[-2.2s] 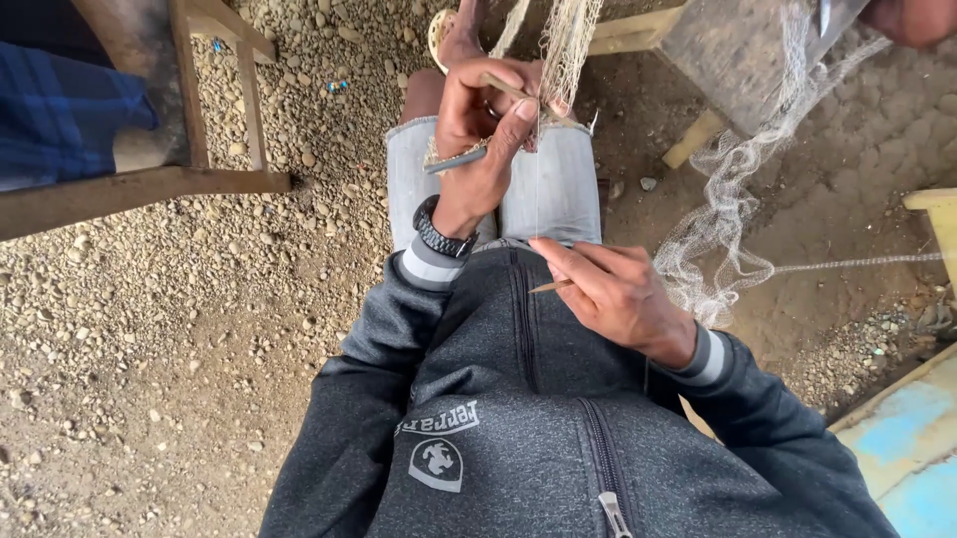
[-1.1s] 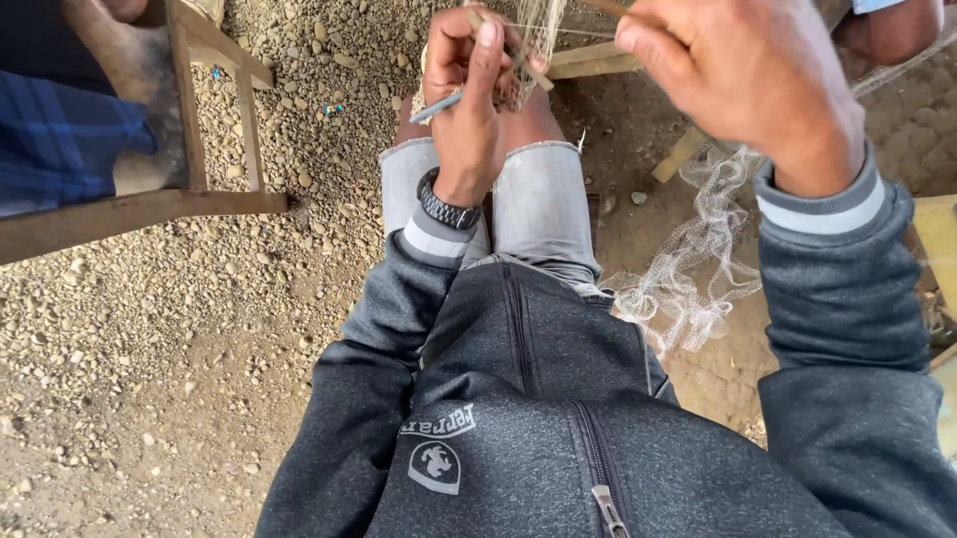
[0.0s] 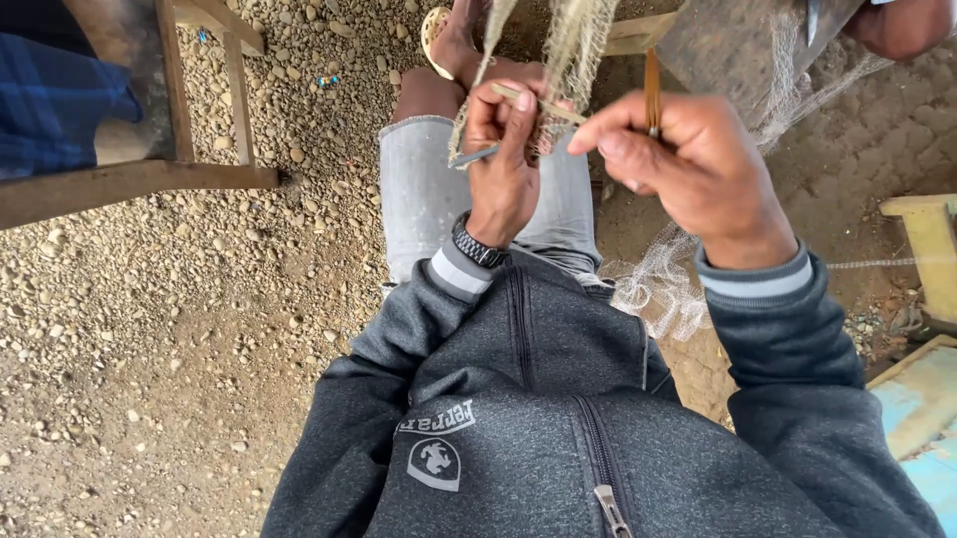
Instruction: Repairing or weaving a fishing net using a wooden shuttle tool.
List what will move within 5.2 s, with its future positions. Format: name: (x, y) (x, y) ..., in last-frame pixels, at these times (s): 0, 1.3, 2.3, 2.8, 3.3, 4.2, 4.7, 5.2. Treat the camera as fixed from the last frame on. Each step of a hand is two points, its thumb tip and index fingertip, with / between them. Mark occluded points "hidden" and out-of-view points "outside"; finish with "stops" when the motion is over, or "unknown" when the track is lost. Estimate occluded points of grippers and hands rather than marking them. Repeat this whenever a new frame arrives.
wooden netting shuttle: (652, 96) (612, 92) (568, 85) (319, 392) (317, 421) (544, 69) (534, 64) (503, 97)
flat wooden gauge stick: (541, 105) (557, 137) (543, 121) (536, 113) (541, 127) (507, 105) (510, 106) (480, 99)
beige fishing net: (574, 52) (595, 64) (576, 23) (576, 59) (577, 62) (534, 43) (534, 43) (536, 32)
small grey metal knife: (473, 155) (488, 204) (476, 173) (474, 170) (471, 185) (445, 177) stops
left hand: (528, 101)/(528, 96) (547, 144)/(542, 138) (532, 124)/(526, 111) (531, 114)/(526, 112) (553, 143)/(526, 121) (495, 105)/(489, 100) (503, 108)/(492, 103) (507, 110)/(493, 98)
right hand: (606, 135)/(577, 142) (607, 64)/(669, 82) (493, 94)/(531, 100) (322, 405)/(312, 384) (353, 403)/(334, 401) outside/(598, 41) (584, 11)/(586, 46) (528, 117)/(518, 71)

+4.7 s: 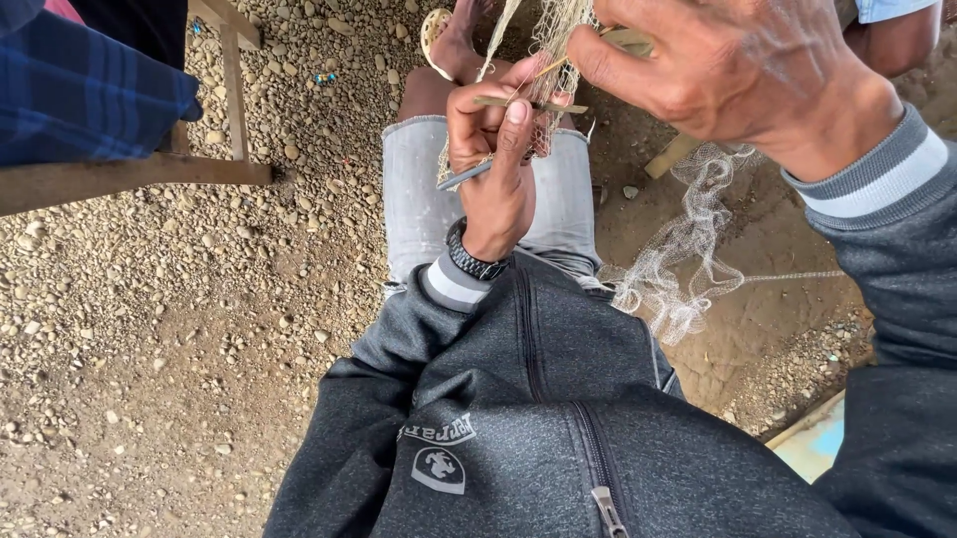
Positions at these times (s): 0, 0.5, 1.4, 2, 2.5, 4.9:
wooden netting shuttle: (559, 63) (524, 95) (363, 376) (326, 438) (341, 398) hidden
flat wooden gauge stick: (529, 105) (500, 96) (545, 125) (528, 123) (497, 139) (518, 105)
beige fishing net: (556, 42) (560, 31) (582, 67) (563, 69) (530, 76) (548, 48)
small grey metal knife: (465, 175) (468, 171) (476, 177) (468, 181) (436, 192) (453, 172)
left hand: (521, 106)/(510, 101) (527, 108)/(513, 96) (544, 129)/(527, 117) (528, 127)/(513, 118) (493, 140)/(477, 132) (505, 104)/(495, 98)
right hand: (613, 11)/(612, 46) (550, 115)/(540, 69) (399, 356)/(380, 361) (353, 406)/(340, 407) (351, 393)/(367, 386) unknown

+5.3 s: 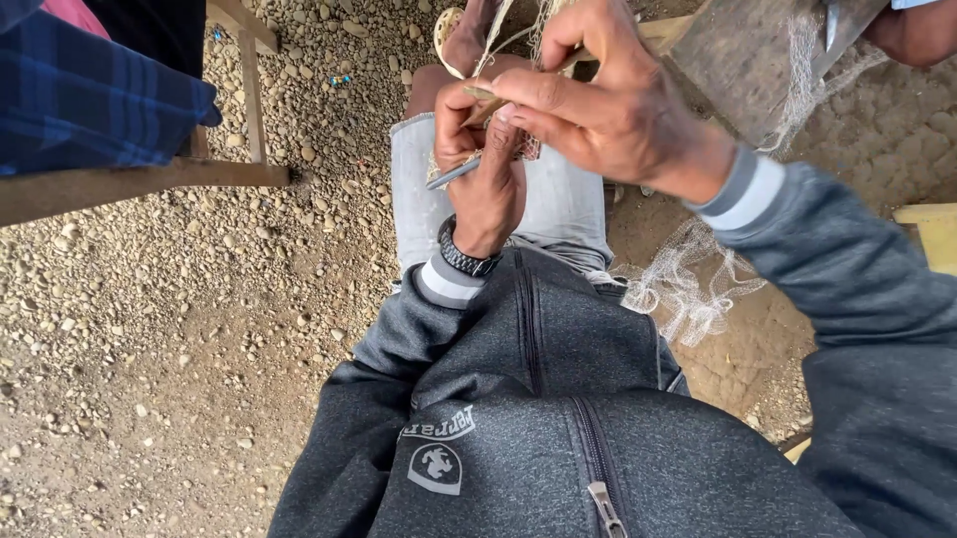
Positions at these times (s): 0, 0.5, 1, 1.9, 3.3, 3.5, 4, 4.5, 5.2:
wooden netting shuttle: (490, 108) (429, 292) (354, 400) (570, 156) (564, 97) (563, 86) (618, 183) (580, 249) (548, 306)
flat wooden gauge stick: (483, 94) (533, 114) (518, 138) (516, 104) (560, 102) (521, 100) (538, 104) (542, 102) (559, 137)
beige fishing net: (547, 27) (569, 54) (552, 71) (556, 48) (574, 70) (565, 36) (578, 49) (583, 44) (590, 70)
small grey metal knife: (455, 173) (459, 174) (448, 182) (460, 176) (486, 191) (465, 178) (466, 172) (476, 176) (489, 203)
left hand: (510, 113)/(491, 94) (518, 115)/(507, 106) (505, 132)/(496, 126) (512, 108)/(506, 96) (547, 115)/(555, 111) (525, 107)/(519, 96) (539, 107)/(528, 90) (550, 110)/(538, 90) (553, 148)/(548, 135)
right hand: (513, 107)/(503, 80) (353, 357)/(339, 339) (374, 386)/(353, 393) (565, 165)/(570, 148) outside/(603, 45) (612, 17)/(595, 55) (619, 179)/(593, 161) (653, 72)/(635, 79) (545, 281)/(528, 261)

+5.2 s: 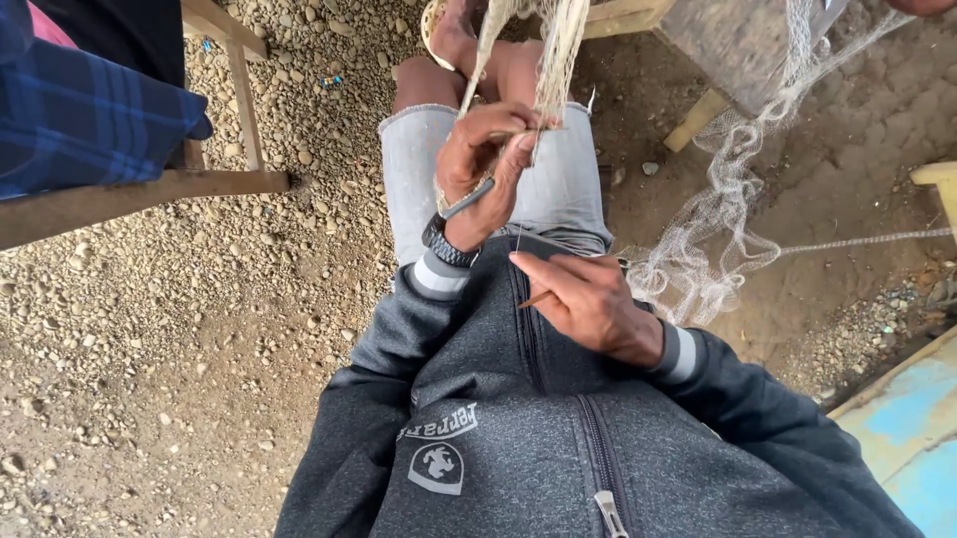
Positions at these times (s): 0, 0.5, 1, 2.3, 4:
wooden netting shuttle: (538, 297) (597, 118) (591, 98) (582, 169) hidden
flat wooden gauge stick: (534, 127) (524, 88) (519, 79) (509, 56) (495, 10)
beige fishing net: (559, 57) (558, 35) (553, 30) (561, 14) (543, 4)
small grey metal knife: (468, 197) (454, 155) (455, 157) (471, 143) (454, 120)
left hand: (529, 138)/(522, 126) (523, 92)/(515, 85) (516, 88)/(514, 87) (521, 64)/(530, 66) (526, 51)/(502, 14)
right hand: (534, 272)/(515, 254) (576, 111)/(584, 138) (564, 96)/(580, 115) (594, 169)/(592, 163) outside/(655, 16)

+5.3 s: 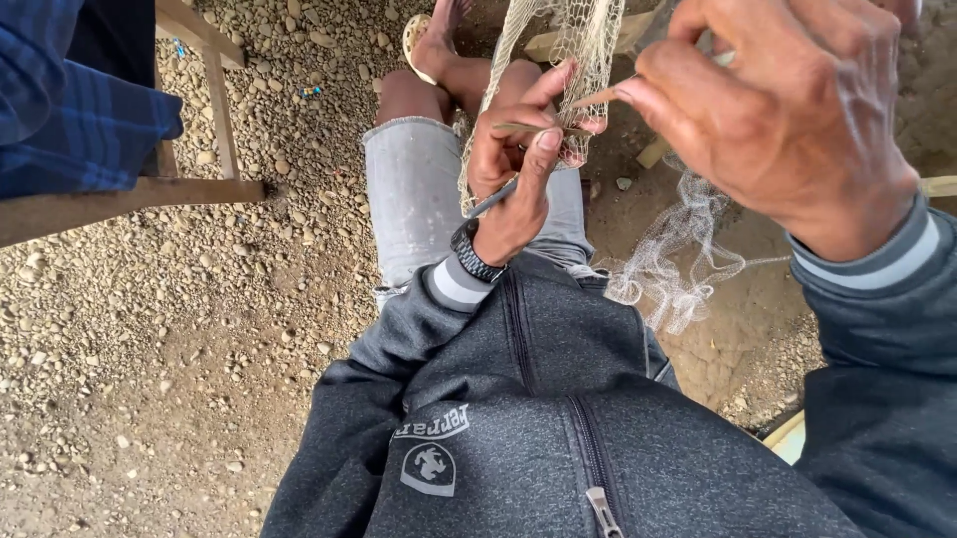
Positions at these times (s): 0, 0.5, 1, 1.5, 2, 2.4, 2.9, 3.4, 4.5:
wooden netting shuttle: (601, 97) (595, 86) (593, 87) (547, 95) (342, 388) (333, 398) (352, 387) (430, 315) (391, 343)
flat wooden gauge stick: (532, 130) (536, 134) (535, 131) (517, 114) (508, 104) (492, 113) (486, 134) (474, 120) (473, 86)
beige fishing net: (589, 54) (590, 52) (587, 51) (561, 44) (546, 51) (538, 57) (531, 64) (516, 67) (518, 43)
small grey metal knife: (492, 199) (492, 199) (490, 199) (479, 189) (461, 172) (451, 183) (452, 205) (437, 195) (438, 169)
left hand: (550, 133)/(551, 126) (548, 136)/(550, 128) (551, 135)/(550, 126) (535, 122)/(525, 115) (506, 108)/(500, 112) (499, 118)/(493, 113) (499, 135)/(491, 132) (475, 126)/(475, 136) (483, 91)/(479, 108)
right hand: (613, 64)/(690, 75) (608, 52)/(677, 71) (604, 65)/(673, 72) (567, 60)/(574, 55) (331, 372)/(337, 382) (352, 387)/(349, 376) (383, 374)/(371, 367) (381, 378)/(381, 373) (417, 329)/(407, 322)

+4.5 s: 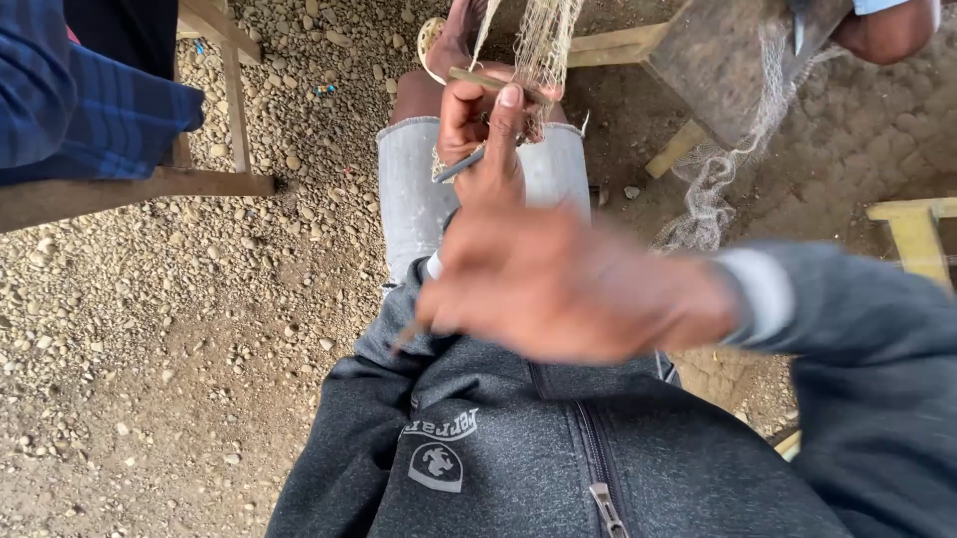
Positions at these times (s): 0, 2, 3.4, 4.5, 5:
wooden netting shuttle: (408, 333) hidden (374, 346) hidden hidden
flat wooden gauge stick: (499, 85) (500, 67) (481, 43) (473, 29) (473, 31)
beige fishing net: (546, 45) (541, 41) (525, 18) stops
small grey metal knife: (459, 166) (454, 146) (449, 136) (439, 124) (441, 124)
left hand: (509, 91)/(503, 108) (506, 70)/(507, 69) (489, 47)/(492, 54) (476, 31)/(488, 22) (477, 31)/(484, 28)
right hand: (435, 321)/(425, 313) outside/(556, 6) (389, 338)/(396, 326) unknown

